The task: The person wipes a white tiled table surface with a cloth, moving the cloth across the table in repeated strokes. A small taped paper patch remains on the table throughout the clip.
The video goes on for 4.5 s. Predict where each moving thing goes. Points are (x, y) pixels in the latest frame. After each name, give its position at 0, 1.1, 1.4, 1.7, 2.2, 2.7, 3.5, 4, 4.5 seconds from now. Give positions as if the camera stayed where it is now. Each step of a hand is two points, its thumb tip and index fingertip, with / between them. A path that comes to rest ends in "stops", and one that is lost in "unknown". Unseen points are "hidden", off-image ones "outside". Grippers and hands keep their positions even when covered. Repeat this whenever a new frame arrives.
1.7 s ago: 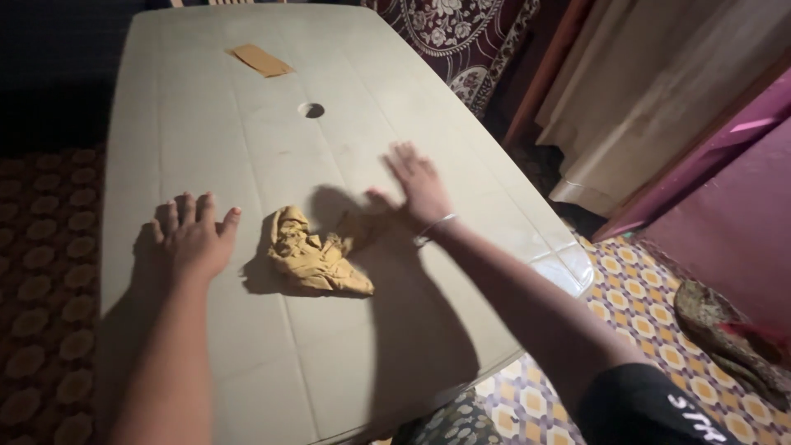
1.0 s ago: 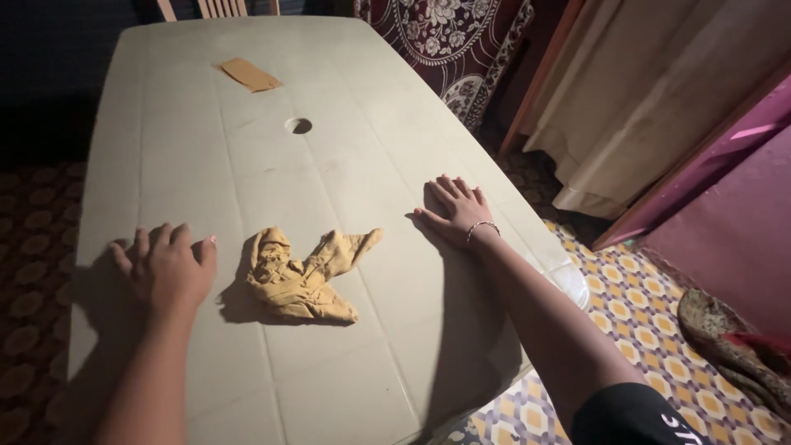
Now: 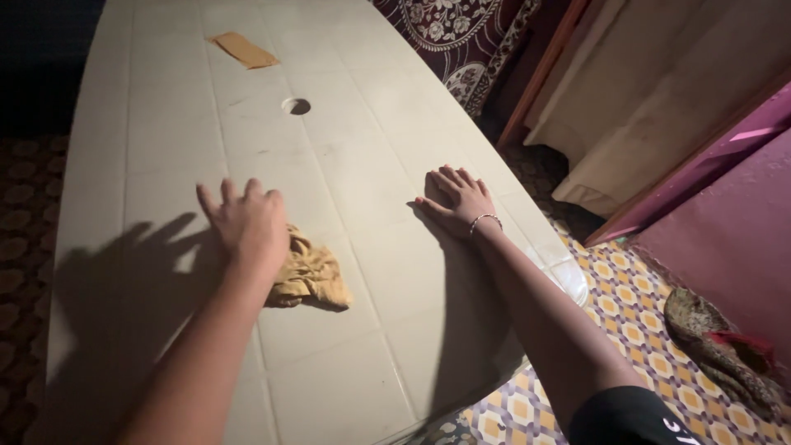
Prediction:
yellow cloth: (303, 272) (271, 254) (256, 226) (169, 155) (296, 230) (101, 155) (101, 285) (76, 217) (111, 176)
left hand: (277, 213)/(271, 204) (304, 280)/(306, 239) (265, 226)/(267, 207) (161, 156)/(165, 145) (299, 259)/(297, 253) (123, 149)/(107, 129) (115, 268)/(42, 283) (123, 215)/(104, 251) (134, 172)/(110, 164)
right hand: (420, 203)/(436, 171) (426, 211)/(442, 179) (431, 214)/(443, 184) (428, 214)/(442, 185) (429, 210)/(443, 182) (429, 205)/(439, 180) (427, 203)/(436, 180) stops

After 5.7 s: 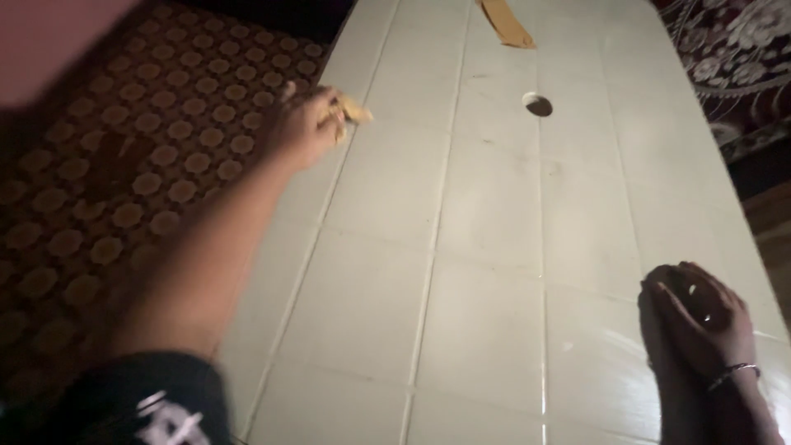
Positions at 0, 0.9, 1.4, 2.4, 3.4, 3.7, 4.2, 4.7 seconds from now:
yellow cloth: (336, 111) (256, 249) (323, 121) (491, 130) (415, 85) (349, 81) (410, 247) (457, 176)
left hand: (339, 116)/(332, 87) (262, 263)/(241, 237) (337, 124)/(311, 99) (576, 166)/(572, 158) (439, 101)/(435, 86) (364, 94)/(355, 73) (452, 328)/(468, 274) (501, 197)/(506, 192)

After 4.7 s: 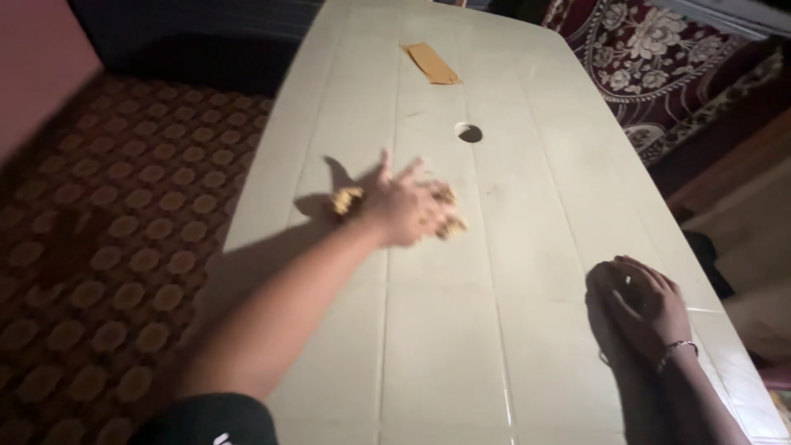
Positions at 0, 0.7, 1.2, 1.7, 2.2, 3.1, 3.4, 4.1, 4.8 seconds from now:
yellow cloth: (402, 206) (439, 275) (400, 235) (381, 206) (390, 199) (309, 132) (289, 137) (244, 288) (266, 151)
left hand: (444, 219)/(450, 213) (497, 318)/(502, 300) (414, 267)/(429, 243) (413, 227)/(390, 195) (408, 215)/(411, 193) (313, 149)/(321, 142) (296, 146)/(295, 138) (245, 324)/(244, 283) (270, 143)/(255, 148)
right hand: (610, 290)/(617, 263) (613, 279)/(621, 264) (615, 282)/(621, 265) (610, 289)/(621, 266) (619, 283)/(624, 266) (629, 282)/(636, 265) (613, 288)/(621, 263) (612, 293)/(618, 265) (607, 293)/(615, 263)

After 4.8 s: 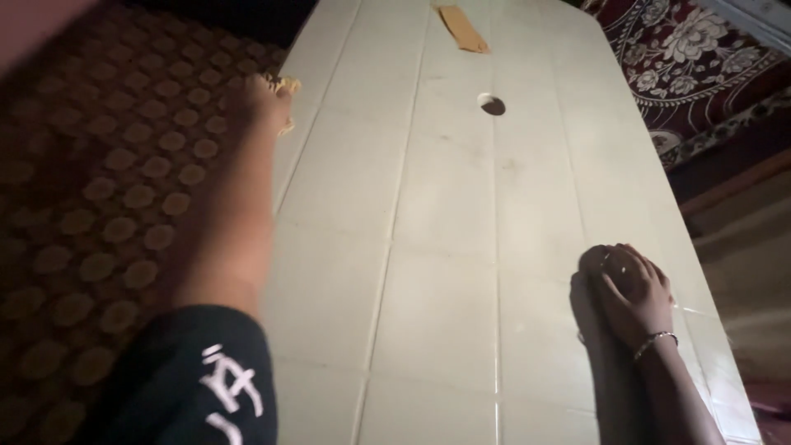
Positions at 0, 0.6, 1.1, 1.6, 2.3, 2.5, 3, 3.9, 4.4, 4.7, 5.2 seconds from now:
yellow cloth: (279, 96) (236, 236) (270, 153) (290, 99) (415, 246) (438, 247) (424, 118) (478, 158) (440, 126) (458, 244) (401, 101)
left hand: (285, 88)/(268, 93) (254, 201)/(217, 175) (267, 167)/(257, 146) (301, 100)/(278, 107) (426, 270)/(432, 252) (431, 255)/(452, 244) (428, 127)/(427, 128) (481, 173)/(486, 170) (449, 138)/(443, 127) (464, 272)/(475, 254) (410, 122)/(410, 112)
right hand: (602, 276)/(614, 248) (601, 281)/(616, 252) (600, 278)/(612, 247) (595, 276)/(612, 247) (599, 278)/(617, 253) (601, 278)/(618, 251) (601, 281)/(621, 257) (597, 275)/(614, 250) (602, 281)/(623, 256) stops

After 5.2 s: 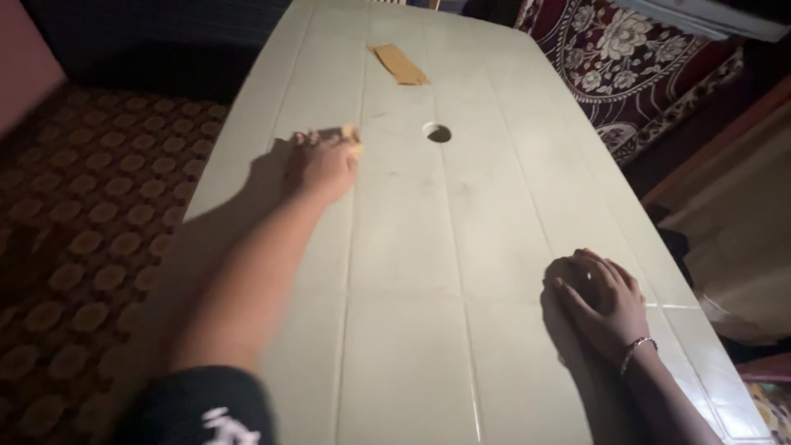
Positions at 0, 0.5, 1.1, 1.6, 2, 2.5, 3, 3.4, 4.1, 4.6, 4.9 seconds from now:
yellow cloth: (340, 141) (446, 187) (260, 171) (362, 227) (437, 231) (254, 160) (308, 247) (465, 317) (414, 180) (261, 174) (302, 225)
left hand: (352, 159)/(352, 150) (476, 191)/(466, 175) (281, 173)/(274, 172) (373, 238)/(363, 219) (455, 246)/(456, 227) (267, 161)/(264, 159) (312, 271)/(324, 268) (483, 359)/(497, 328) (435, 194)/(430, 171) (274, 182)/(268, 159) (306, 245)/(298, 258)

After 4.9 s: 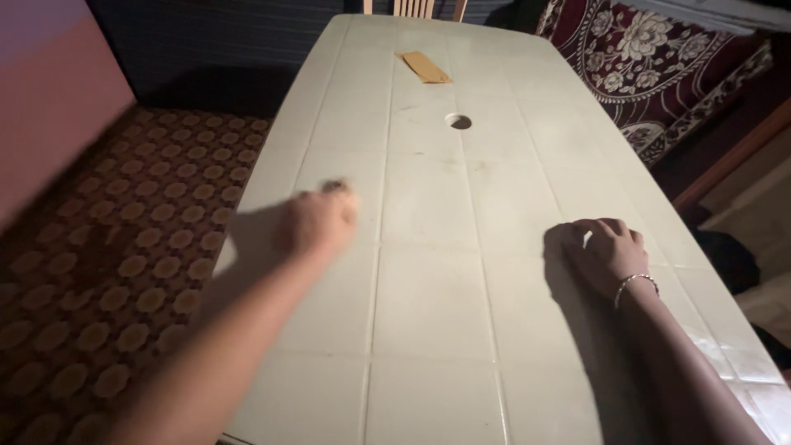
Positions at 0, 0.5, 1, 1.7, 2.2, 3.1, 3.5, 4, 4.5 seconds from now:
yellow cloth: (336, 194) (385, 162) (380, 142) (458, 239) (267, 157) (333, 171) (361, 177) (368, 193) (417, 160)
left hand: (340, 211)/(332, 224) (397, 171)/(394, 167) (406, 133)/(394, 137) (468, 255)/(458, 244) (288, 151)/(265, 133) (532, 235)/(521, 219) (379, 181)/(375, 175) (377, 199)/(365, 185) (434, 140)/(423, 145)
right hand: (570, 243)/(576, 224) (572, 258)/(576, 226) (561, 246)/(581, 223) (575, 242)/(607, 215) (567, 245)/(598, 218) (570, 240)/(595, 221) (580, 237)/(591, 223) (565, 251)/(582, 229) (569, 253)/(588, 222)

